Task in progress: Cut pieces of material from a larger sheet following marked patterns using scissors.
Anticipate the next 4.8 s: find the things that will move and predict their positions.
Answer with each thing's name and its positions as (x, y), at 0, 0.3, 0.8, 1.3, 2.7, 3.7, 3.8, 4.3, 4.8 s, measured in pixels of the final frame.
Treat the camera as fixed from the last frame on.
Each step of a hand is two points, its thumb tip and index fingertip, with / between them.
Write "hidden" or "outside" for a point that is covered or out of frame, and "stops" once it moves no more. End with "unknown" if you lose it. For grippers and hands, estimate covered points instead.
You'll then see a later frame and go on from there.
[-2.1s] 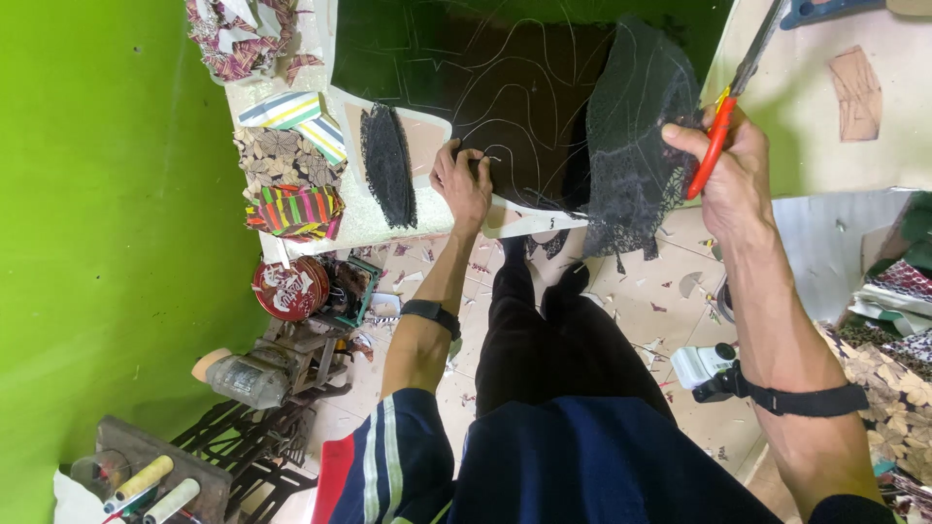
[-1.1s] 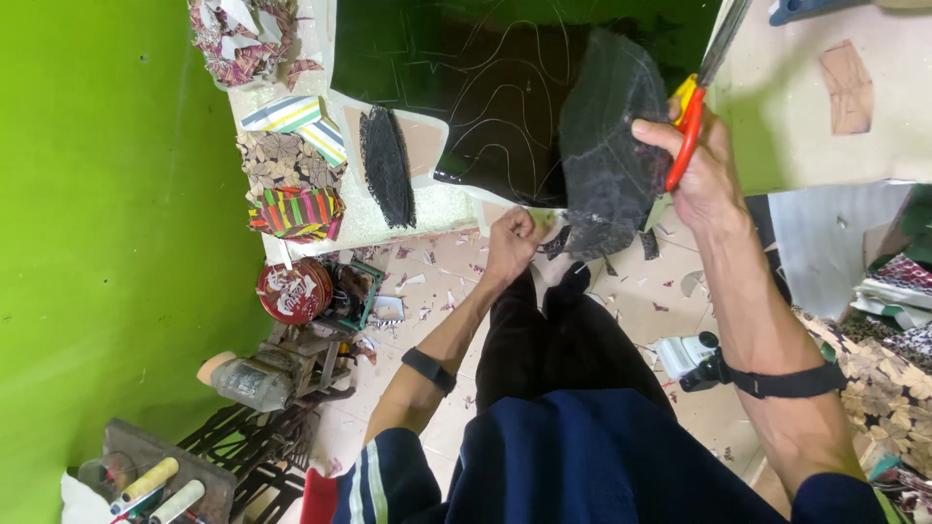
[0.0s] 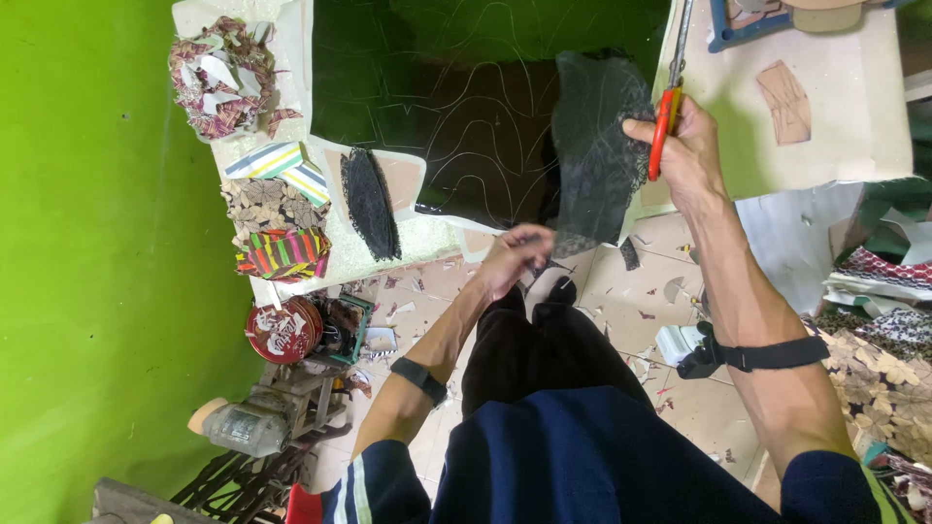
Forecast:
red-handled scissors: (673, 90) (660, 80) (607, 114) (567, 164) (567, 177) (528, 162) stops
large dark gray marked fabric piece: (597, 146) (592, 148) (499, 140) (483, 133) (525, 111) (518, 106) (517, 106) (519, 104) (515, 91)
left hand: (546, 247)/(550, 236) (559, 279)/(561, 247) (512, 195)/(476, 153) (496, 190)/(501, 169) (498, 132)/(493, 112) (495, 133)/(489, 111) (496, 132)/(490, 110) (501, 131)/(491, 106) (500, 126)/(488, 96)
right hand: (627, 129)/(656, 115) (612, 122)/(644, 107) (584, 130)/(602, 142) (532, 188)/(552, 185) (559, 190)/(571, 210) (521, 157)/(534, 204) (521, 162)/(544, 206) (517, 164)/(531, 203) (514, 164)/(542, 202)

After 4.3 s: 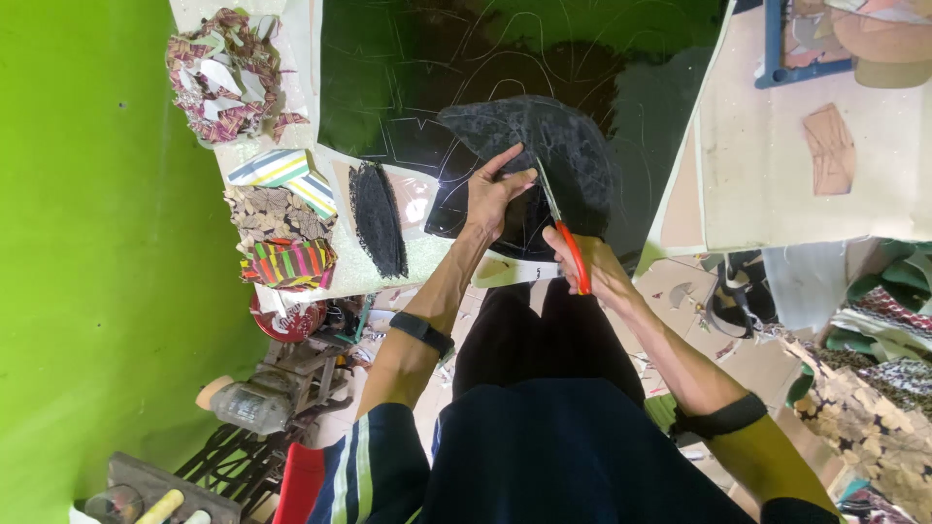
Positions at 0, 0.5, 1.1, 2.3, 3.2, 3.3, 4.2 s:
red-handled scissors: (562, 229) (562, 221) (566, 212) (563, 210) (569, 199) stops
large dark gray marked fabric piece: (553, 148) (550, 140) (556, 137) (556, 141) (574, 152) (574, 152) (582, 158)
small leaf-shaped dark gray fabric piece: hidden hidden (510, 128) (507, 137) (514, 142) (514, 142) (521, 149)
left hand: (532, 177)/(522, 147) (533, 176)/(521, 140) (541, 180)/(530, 136) (533, 160)/(520, 119) (542, 159)/(530, 118) (542, 160)/(529, 117) (548, 165)/(530, 107)
right hand: (550, 229)/(561, 264) (547, 228)/(572, 264) (550, 220)/(575, 255) (544, 222)/(566, 250) (553, 211)/(569, 237) stops

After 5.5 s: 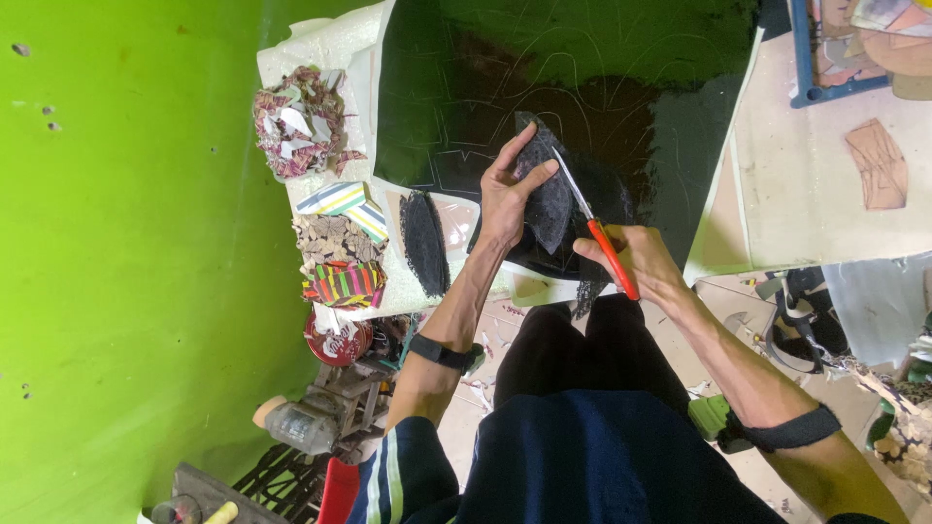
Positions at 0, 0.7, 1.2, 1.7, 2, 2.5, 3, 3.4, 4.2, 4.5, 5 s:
red-handled scissors: (593, 223) (595, 219) (597, 214) (596, 217) (597, 211) (600, 211) (601, 205) (608, 199) (584, 232) (581, 236) (561, 219)
small leaf-shaped dark gray fabric piece: (545, 189) (550, 197) (555, 203) (552, 204) (555, 208) (557, 213) (559, 218) (547, 206) (501, 152) (496, 136) (484, 133)
left hand: (554, 172)/(538, 127) (558, 179)/(545, 134) (565, 183)/(554, 136) (563, 188)/(554, 136) (569, 192)/(559, 139) (573, 200)/(568, 149) (577, 207)/(574, 153) (560, 190)/(555, 151) (513, 175)/(503, 149) (521, 160)/(501, 128) (530, 172)/(507, 139)
right hand: (576, 246)/(608, 266) (574, 239)/(609, 263) (580, 231)/(606, 251) (576, 234)/(604, 252) (578, 234)/(610, 252) (579, 232)/(607, 250) (582, 222)/(610, 245) (588, 216)/(614, 245) (570, 244)/(589, 261) (569, 247)/(581, 264) (544, 230)/(566, 247)

